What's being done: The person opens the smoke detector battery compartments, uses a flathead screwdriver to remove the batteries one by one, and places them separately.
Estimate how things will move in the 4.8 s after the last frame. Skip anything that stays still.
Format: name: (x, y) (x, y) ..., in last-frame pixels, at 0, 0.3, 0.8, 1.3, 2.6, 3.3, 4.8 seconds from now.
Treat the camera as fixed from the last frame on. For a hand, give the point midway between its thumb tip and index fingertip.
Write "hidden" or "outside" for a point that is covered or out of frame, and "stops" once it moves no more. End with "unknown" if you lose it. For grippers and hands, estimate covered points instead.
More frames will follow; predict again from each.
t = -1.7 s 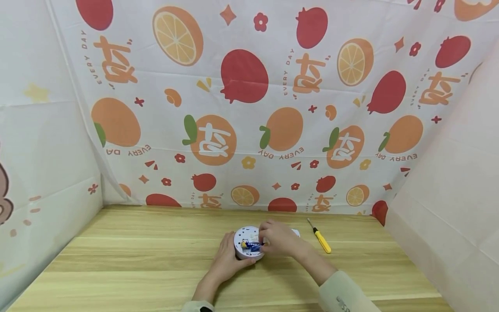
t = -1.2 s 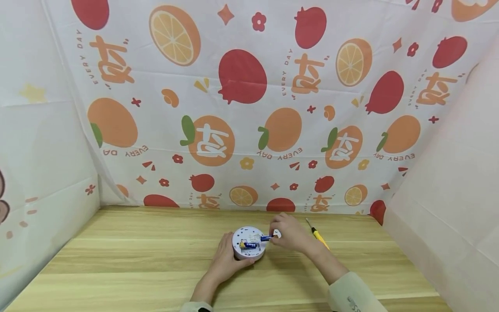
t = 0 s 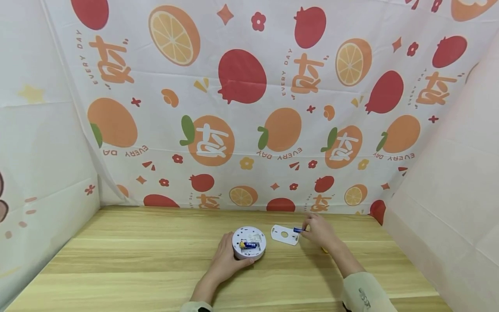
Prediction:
blue and yellow battery: (248, 245) (248, 245) (248, 245) (248, 245) (248, 245) (247, 244) (282, 230)
right hand: (290, 234) (296, 236) (296, 240) (296, 237) (247, 236) (235, 246) (271, 232)

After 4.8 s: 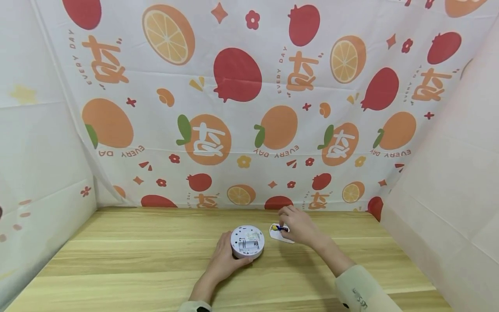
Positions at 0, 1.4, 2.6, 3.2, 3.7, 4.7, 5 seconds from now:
blue and yellow battery: (280, 228) (306, 227) (303, 230) hidden hidden hidden hidden
white oval cover plate: (281, 235) (281, 235) (281, 235) (281, 235) (280, 231) (276, 228) (265, 226)
right hand: (268, 231) (298, 232) (292, 226) (278, 226) (267, 236) (262, 231) (252, 229)

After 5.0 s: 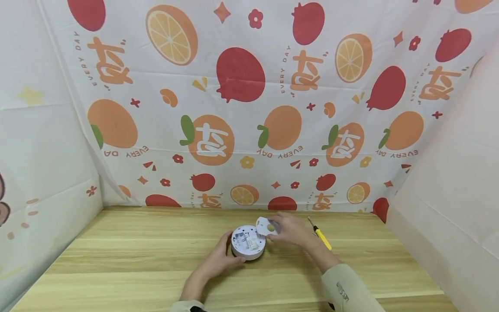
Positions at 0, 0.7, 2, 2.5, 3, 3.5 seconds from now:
white oval cover plate: (268, 227) (248, 239) stops
right hand: (255, 230) (233, 242) (245, 239) (245, 238) (245, 239) (248, 236)

